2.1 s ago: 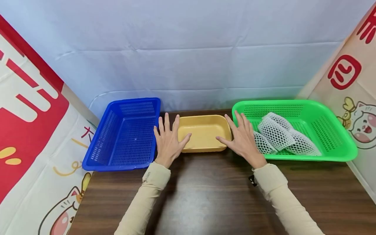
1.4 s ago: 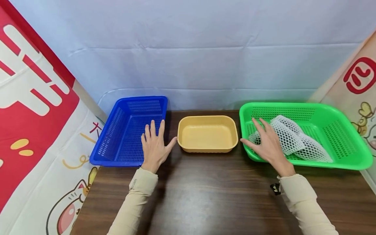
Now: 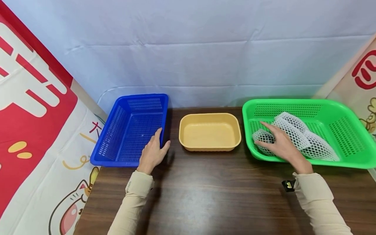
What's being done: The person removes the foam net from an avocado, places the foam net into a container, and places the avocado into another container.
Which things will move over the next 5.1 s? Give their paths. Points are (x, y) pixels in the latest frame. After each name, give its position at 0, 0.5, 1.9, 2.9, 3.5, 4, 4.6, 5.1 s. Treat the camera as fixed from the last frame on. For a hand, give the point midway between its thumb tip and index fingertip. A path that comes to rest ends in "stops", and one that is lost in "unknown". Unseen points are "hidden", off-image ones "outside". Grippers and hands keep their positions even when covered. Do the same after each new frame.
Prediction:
dark green avocado: (266, 139) (266, 139) (267, 140) (264, 132) (262, 131) (259, 134) (249, 142) (240, 149)
white foam net: (264, 139) (264, 139) (265, 139) (261, 131) (259, 129) (255, 132) (245, 140) (236, 147)
right hand: (262, 131) (265, 139) (269, 142) (267, 134) (265, 133) (260, 136) (252, 143) (244, 152)

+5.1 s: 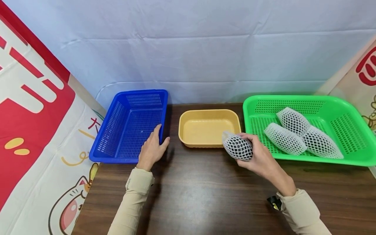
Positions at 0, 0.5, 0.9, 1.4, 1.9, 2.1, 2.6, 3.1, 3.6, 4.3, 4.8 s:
dark green avocado: (241, 148) (230, 157) (222, 167) (215, 179) (217, 178) (217, 178) (218, 176) (218, 176) (216, 175) (212, 174) (210, 174)
white foam net: (238, 146) (227, 155) (218, 166) (213, 177) (215, 176) (216, 176) (218, 176) (219, 176) (221, 175) stops
left hand: (170, 130) (170, 130) (169, 130) (169, 131) (170, 133) (172, 134) (184, 144) (201, 159) (211, 169) (218, 173) (218, 174)
right hand: (245, 149) (234, 157) (225, 167) (219, 179) (219, 179) (220, 178) (223, 178) stops

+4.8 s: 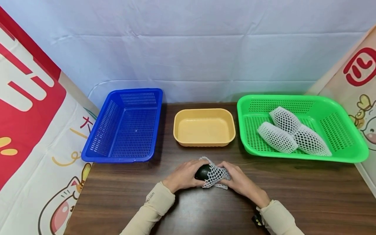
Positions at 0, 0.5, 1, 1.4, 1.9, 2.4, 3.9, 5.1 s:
dark green avocado: (205, 172) (200, 168) (192, 157) (174, 145) (154, 137) (144, 136) (145, 142) (145, 143)
white foam net: (217, 174) (219, 171) (222, 157) (224, 143) (223, 130) (220, 124) (218, 126) (217, 127)
left hand: (213, 173) (207, 169) (199, 157) (181, 145) (160, 137) (149, 135) (151, 142) (155, 135)
right hand: (220, 174) (225, 170) (230, 155) (233, 142) (232, 132) (230, 125) (221, 130) (240, 129)

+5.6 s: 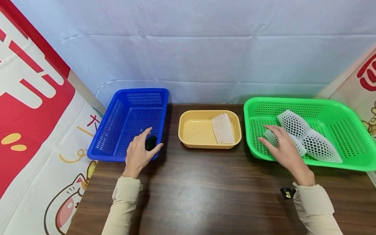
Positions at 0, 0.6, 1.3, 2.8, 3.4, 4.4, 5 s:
dark green avocado: (289, 142) (289, 142) (289, 142) (282, 136) (278, 132) (254, 148) (229, 163)
white foam net: (286, 140) (286, 140) (286, 140) (279, 134) (274, 130) (249, 146) (224, 161)
left hand: (162, 137) (162, 137) (162, 137) (162, 137) (162, 137) (168, 138) (179, 144)
right hand: (266, 132) (281, 133) (283, 133) (287, 137) (279, 135) (255, 148) (232, 162)

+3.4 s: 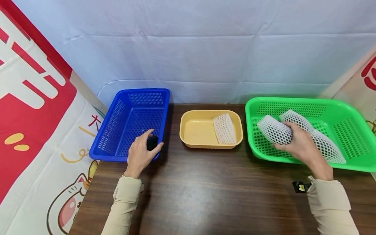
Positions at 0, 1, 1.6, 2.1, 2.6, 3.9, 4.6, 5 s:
dark green avocado: (280, 133) (255, 148) (230, 163) (221, 173) (221, 172) (209, 175) (204, 174) (200, 169)
white foam net: (276, 130) (250, 146) (225, 161) (217, 171) (219, 171) (217, 175) (218, 175) (223, 168)
left hand: (163, 137) (169, 139) (180, 145) (192, 156) (204, 167) (211, 173) (210, 174) (208, 168)
right hand: (281, 135) (256, 148) (233, 163) (224, 172) (225, 172) (223, 175) (226, 173) (231, 167)

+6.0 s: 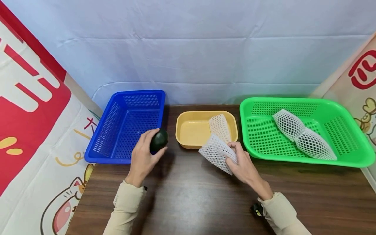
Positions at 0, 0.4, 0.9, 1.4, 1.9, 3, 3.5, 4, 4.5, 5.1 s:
dark green avocado: (159, 141) (142, 137) (137, 137) (137, 138) (136, 139) (134, 140) (134, 142) (134, 143) (131, 146) (127, 149)
white foam net: (219, 153) (217, 146) (213, 131) (208, 127) (205, 126) (207, 130) stops
left hand: (167, 138) (150, 134) (144, 134) (142, 135) (141, 136) (141, 136) (141, 138) (142, 139) (145, 132) (163, 134)
right hand: (231, 152) (228, 146) (224, 133) (218, 127) (210, 129) (214, 132) (215, 132) (219, 133) (219, 135) (221, 136)

